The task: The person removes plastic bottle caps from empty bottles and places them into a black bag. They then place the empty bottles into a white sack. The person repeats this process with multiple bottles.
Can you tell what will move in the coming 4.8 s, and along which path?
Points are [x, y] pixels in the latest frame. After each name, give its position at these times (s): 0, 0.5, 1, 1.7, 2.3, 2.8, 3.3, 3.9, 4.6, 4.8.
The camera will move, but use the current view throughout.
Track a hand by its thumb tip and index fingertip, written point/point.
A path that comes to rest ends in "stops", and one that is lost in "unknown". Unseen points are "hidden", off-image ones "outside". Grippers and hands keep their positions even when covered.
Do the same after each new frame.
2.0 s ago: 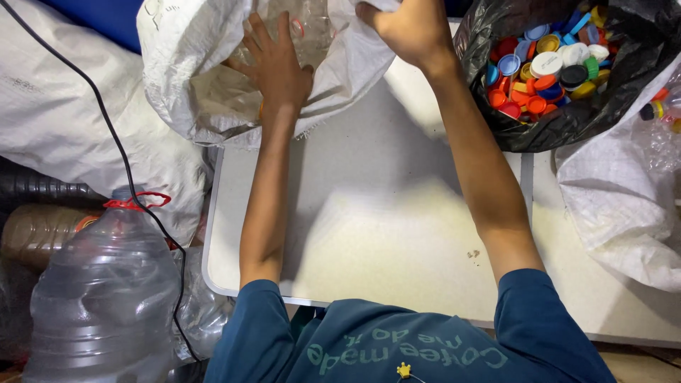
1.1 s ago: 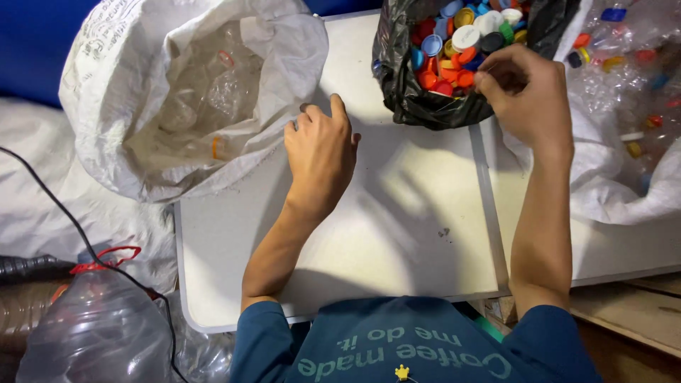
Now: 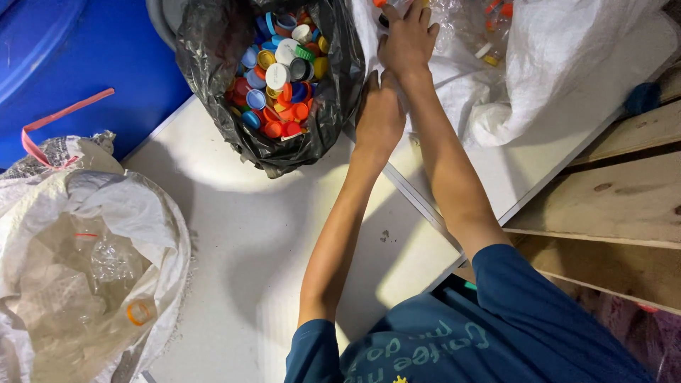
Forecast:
crumpled clear plastic bottle with blue neck ring: hidden hidden hidden hidden [358, 29] [191, 217] [183, 248] [168, 305] [236, 236] [244, 228]
dark blue bottle cap: hidden hidden hidden hidden outside [203, 131] [186, 174] [164, 229] [156, 136] [164, 146]
left hand: [393, 102]/[388, 71] [391, 106]/[388, 92] [399, 120]/[394, 100] [402, 130]/[397, 105] [382, 96]/[304, 31] [202, 186]/[147, 160] [177, 200]/[165, 186] [183, 249]/[198, 223] [246, 214]/[243, 193] [253, 215]/[255, 198]
right hand: [386, 42]/[387, 6] [382, 24]/outside [381, 16]/outside unknown

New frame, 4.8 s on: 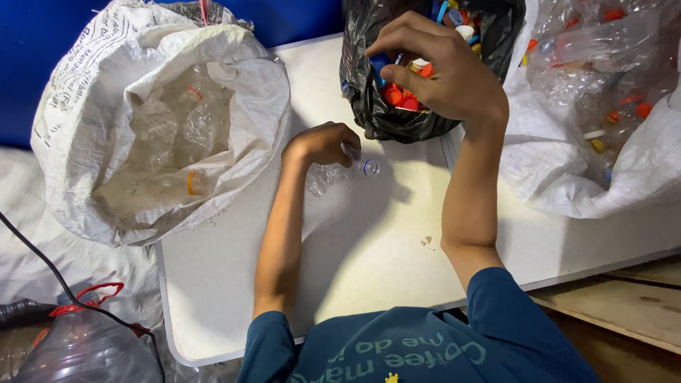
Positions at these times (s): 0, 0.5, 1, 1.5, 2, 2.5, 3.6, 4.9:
crumpled clear plastic bottle with blue neck ring: [333, 172] [331, 155] [349, 159] [349, 159] [343, 161] [328, 173] [333, 44] [287, 49]
dark blue bottle cap: [380, 63] [386, 70] [433, 52] [456, 39] [433, 42] [408, 46] stops
left hand: [348, 167]/[356, 155] [343, 154]/[353, 109] [422, 61]/[418, 30] [452, 78]/[452, 45] [355, 122]/[348, 104] [331, 183]/[330, 148] [295, 62]/[262, 41] [240, 52]/[225, 48]
right hand: [380, 72]/[375, 53] [383, 81]/[375, 60] [425, 66]/[426, 33] [453, 55]/[447, 26] [383, 65]/[372, 47] [355, 104]/[337, 92] [356, 19]/[365, 2] [283, 25]/[274, 12]

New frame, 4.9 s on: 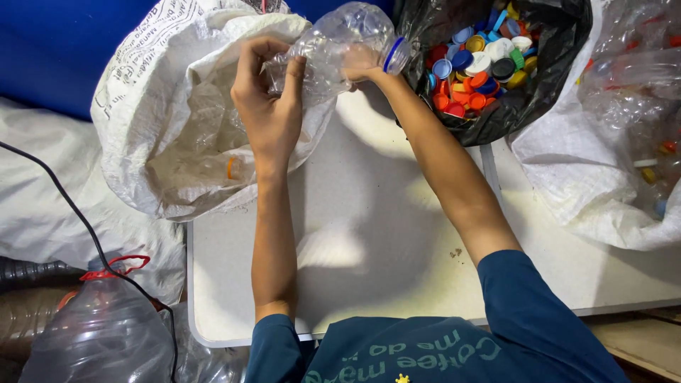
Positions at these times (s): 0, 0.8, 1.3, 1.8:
crumpled clear plastic bottle with blue neck ring: [338, 53] [367, 100] [411, 95] [385, 91]
left hand: [296, 52]/[283, 46] [329, 89]/[334, 68] [391, 108]/[385, 85] [376, 85]/[371, 55]
right hand: [330, 29]/[323, 16] [387, 118]/[367, 56] [403, 80]/[407, 63] [381, 94]/[381, 72]

